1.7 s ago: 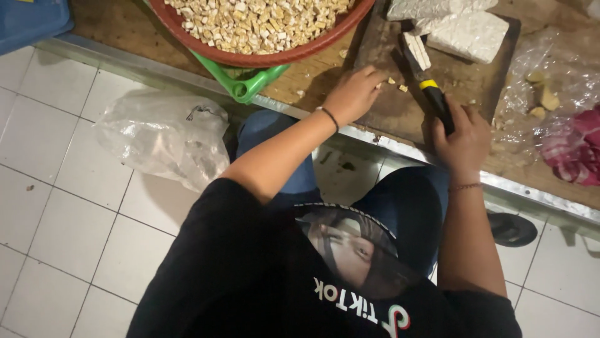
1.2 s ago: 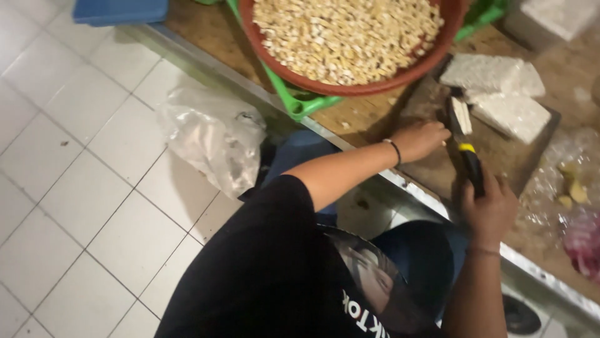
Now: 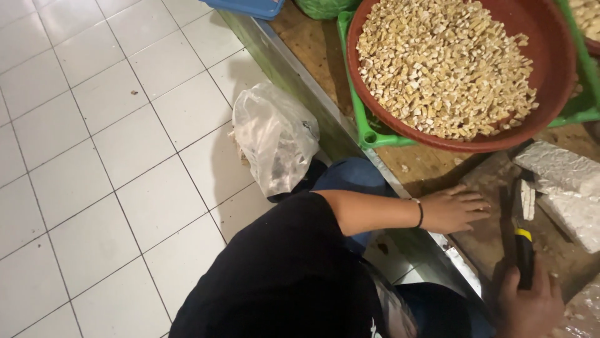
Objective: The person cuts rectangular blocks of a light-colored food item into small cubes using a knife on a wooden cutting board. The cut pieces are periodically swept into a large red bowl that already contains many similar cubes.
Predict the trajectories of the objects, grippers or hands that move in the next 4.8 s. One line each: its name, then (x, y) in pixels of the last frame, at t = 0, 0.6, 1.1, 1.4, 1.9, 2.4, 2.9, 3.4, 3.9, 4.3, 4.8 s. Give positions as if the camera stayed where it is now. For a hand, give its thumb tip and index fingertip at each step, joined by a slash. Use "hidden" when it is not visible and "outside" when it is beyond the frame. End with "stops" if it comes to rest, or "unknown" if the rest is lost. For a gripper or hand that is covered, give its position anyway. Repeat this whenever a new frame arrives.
knife with black and yellow handle: (523, 235) (524, 235) (524, 236) (523, 238) (519, 236) (518, 234) (521, 235) (523, 234) (536, 246) (545, 250) (545, 249)
left hand: (468, 229)/(488, 214) (463, 212)/(479, 212) (434, 117)/(452, 98) (416, 105)/(432, 86) (425, 62)/(436, 48) (437, 51)/(451, 33) (431, 59)/(440, 50) (450, 33)/(458, 32) (511, 162)/(517, 157) (522, 198)/(537, 177) (505, 218)/(524, 190)
right hand: (516, 273)/(536, 265) (515, 272)/(535, 265) (516, 271)/(535, 264) (513, 276)/(535, 270) (513, 268)/(532, 264) (512, 266)/(533, 257) (507, 266)/(522, 259) (511, 269)/(532, 260) (518, 278)/(542, 274) (523, 283)/(552, 275) (526, 282)/(554, 274)

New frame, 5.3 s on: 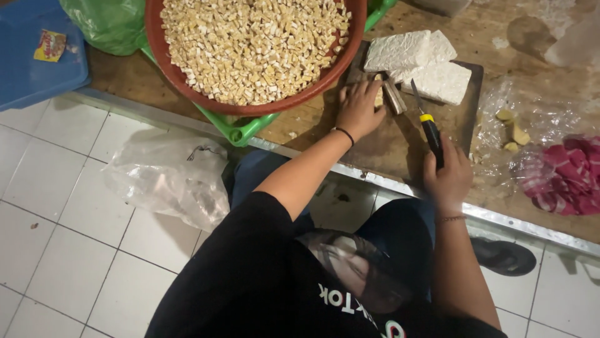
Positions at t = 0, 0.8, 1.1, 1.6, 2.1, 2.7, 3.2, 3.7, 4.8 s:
knife with black and yellow handle: (427, 118) (419, 121) (385, 156) (372, 168) (370, 160) (378, 175) (368, 161) (370, 175) (364, 160)
narrow slice of tempeh: (378, 94) (358, 136) (358, 143) (357, 143) (356, 143) (356, 143) (352, 143) stops
left hand: (385, 108)/(381, 80) (357, 144)/(358, 125) (361, 147)/(361, 138) (360, 145)/(359, 142) (361, 145)/(361, 142) (360, 147)/(360, 137) (358, 145)/(358, 141) stops
right hand: (431, 153)/(443, 134) (426, 155)/(436, 136) (394, 194)/(401, 171) (374, 206)/(378, 179) (371, 197)/(376, 168) (380, 214)/(385, 184) (371, 198)/(375, 169) (372, 212)/(377, 182) (368, 196)/(372, 169)

